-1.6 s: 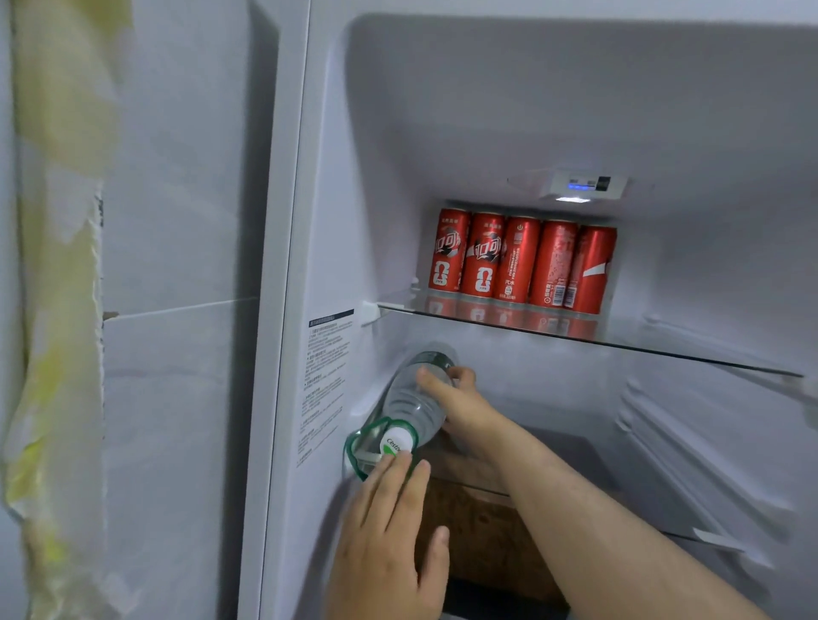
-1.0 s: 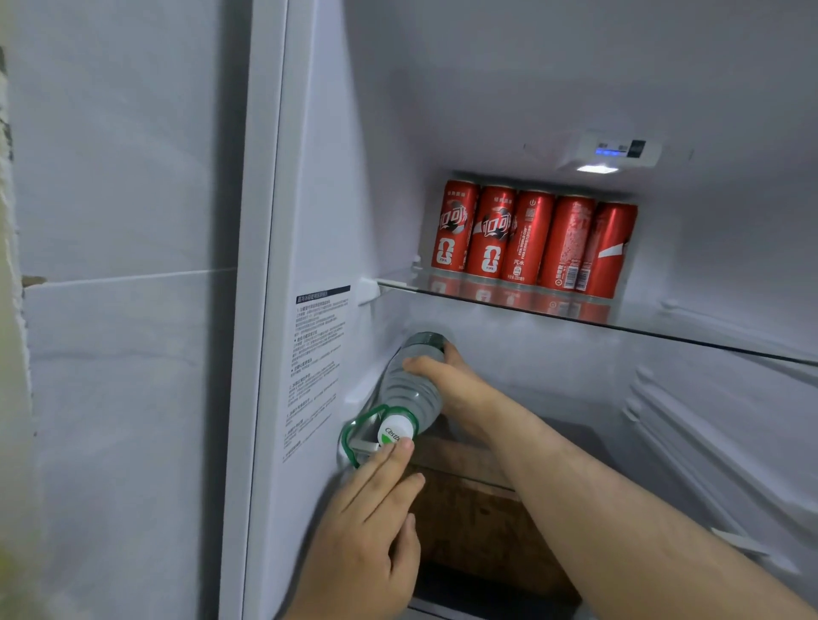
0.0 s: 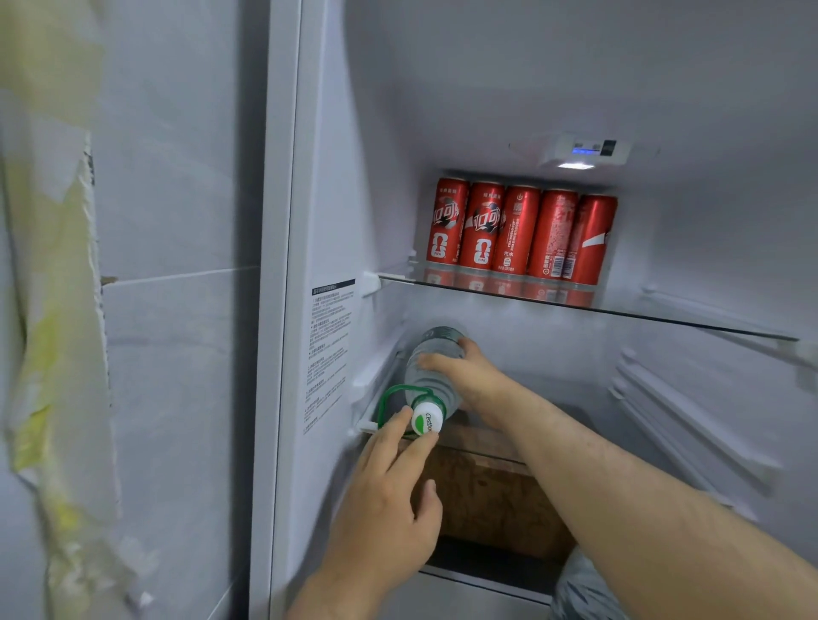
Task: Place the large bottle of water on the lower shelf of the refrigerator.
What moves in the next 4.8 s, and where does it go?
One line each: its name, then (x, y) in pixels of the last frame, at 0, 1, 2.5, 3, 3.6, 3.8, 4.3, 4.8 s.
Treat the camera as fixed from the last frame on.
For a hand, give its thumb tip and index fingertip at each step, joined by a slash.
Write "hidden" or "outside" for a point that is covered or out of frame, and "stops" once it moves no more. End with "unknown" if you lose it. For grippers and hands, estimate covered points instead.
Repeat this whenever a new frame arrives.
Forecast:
large clear water bottle with green handle: (588, 593) (588, 593) (588, 593) outside outside outside outside (667, 609)
left hand: (437, 479)/(439, 416) (425, 491)/(429, 435) (599, 606)/(580, 522) outside/(627, 568) outside outside outside (651, 560)/(660, 571)
right hand: (413, 360)/(442, 342) (406, 357)/(433, 345) (647, 590)/(659, 529) (680, 537)/(651, 529) outside outside unknown

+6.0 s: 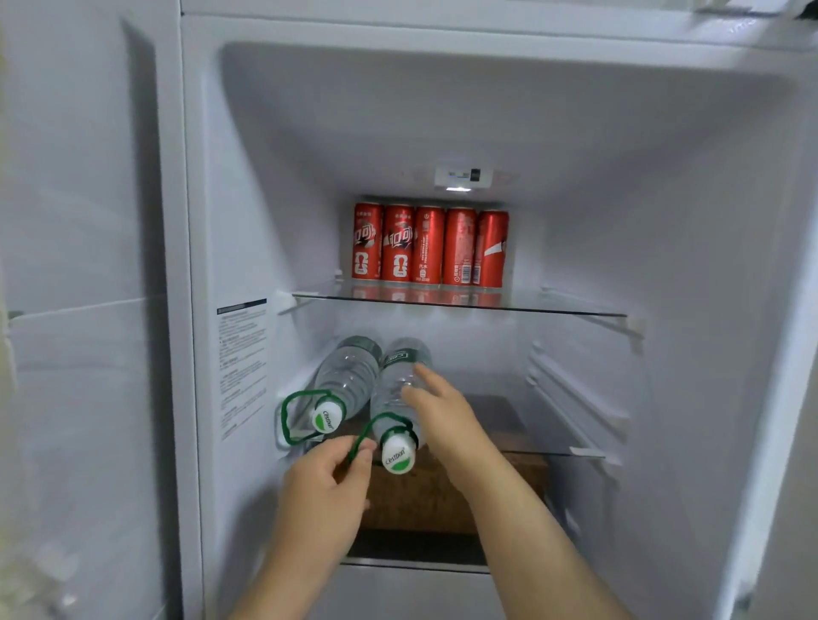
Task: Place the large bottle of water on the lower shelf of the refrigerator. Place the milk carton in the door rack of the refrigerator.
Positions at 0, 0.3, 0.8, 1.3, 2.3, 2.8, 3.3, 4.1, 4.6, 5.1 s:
large clear water bottle with green handle: (401, 396) (397, 392) (401, 378) (401, 382) (401, 380) (400, 380) (400, 380) (400, 380) hidden hidden
left hand: (366, 443)/(382, 444) (362, 448)/(357, 481) (387, 417)/(346, 365) (325, 425)/(350, 361) (358, 410)/(356, 355) (363, 400)/(355, 353) (404, 489)/(414, 460) unknown
right hand: (403, 390)/(407, 361) (384, 377)/(405, 348) (393, 373)/(408, 342) (387, 374)/(405, 343) (388, 358)/(413, 342) (437, 363)/(441, 352) (492, 512)/(495, 492) unknown

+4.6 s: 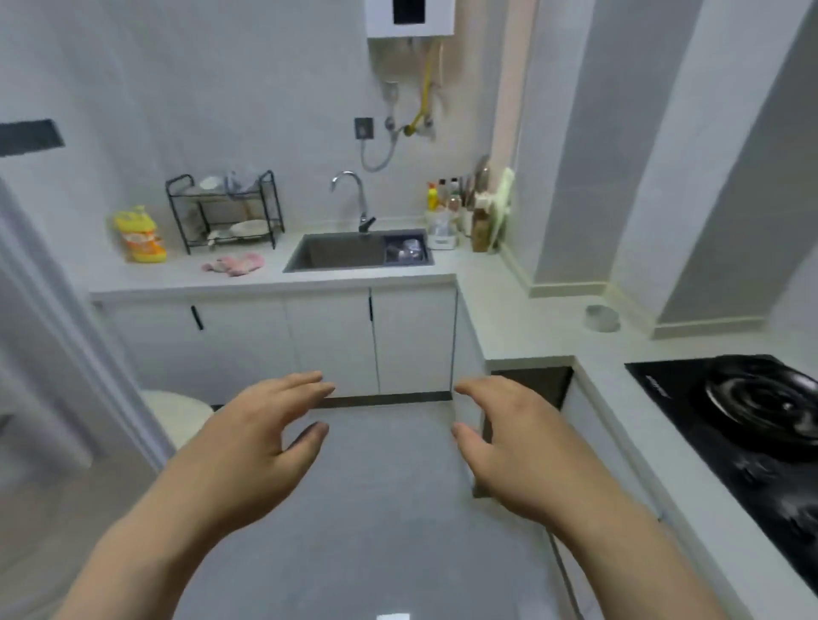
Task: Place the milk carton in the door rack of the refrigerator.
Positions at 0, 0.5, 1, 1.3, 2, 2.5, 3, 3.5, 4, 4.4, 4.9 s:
left hand: (328, 418)/(340, 374) (614, 376)/(630, 354) outside outside outside outside outside outside unknown
right hand: (453, 412)/(449, 366) (789, 447)/(799, 415) outside unknown

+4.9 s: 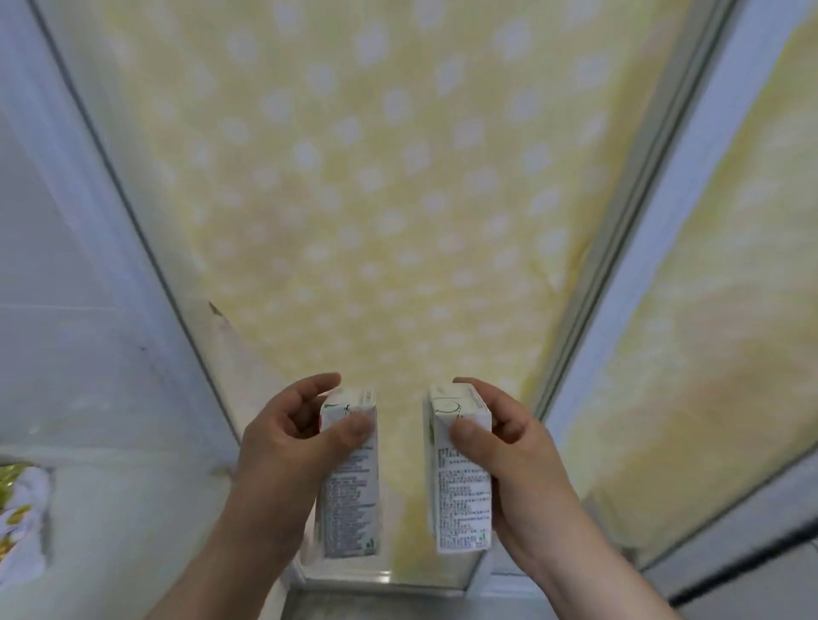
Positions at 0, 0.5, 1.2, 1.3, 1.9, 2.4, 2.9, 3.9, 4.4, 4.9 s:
small white and green milk carton: (349, 474) (684, 479) outside outside hidden hidden hidden hidden hidden hidden
small white and green milk carton: (459, 468) outside outside outside hidden hidden hidden hidden hidden hidden
left hand: (386, 442)/(345, 379) (736, 459)/(698, 399) outside outside unknown
right hand: (435, 443)/(438, 386) outside outside outside unknown

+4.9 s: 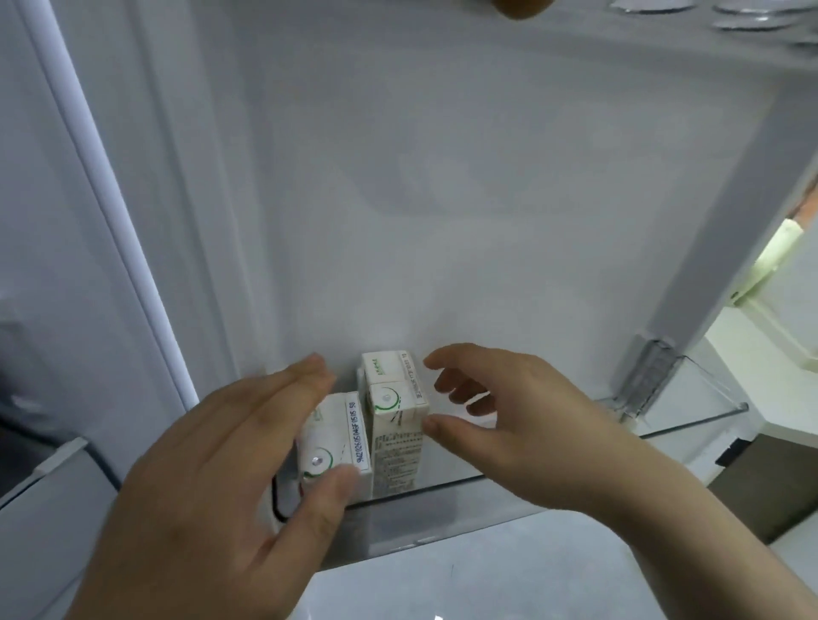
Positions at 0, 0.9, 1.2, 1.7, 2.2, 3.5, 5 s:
left hand: (344, 460)/(338, 363) outside outside outside outside outside outside
right hand: (420, 417)/(413, 350) outside outside outside unknown

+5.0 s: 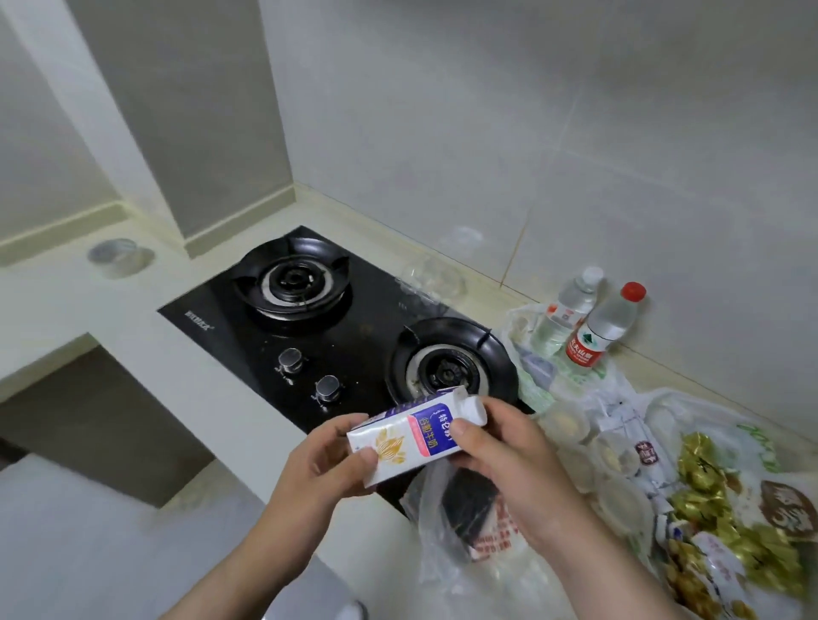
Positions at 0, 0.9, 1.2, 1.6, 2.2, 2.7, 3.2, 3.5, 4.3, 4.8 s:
white and blue milk carton with screw cap: (412, 436) outside hidden hidden hidden hidden hidden hidden hidden hidden
left hand: (373, 457)/(373, 424) outside unknown
right hand: (451, 425)/(443, 411) outside unknown

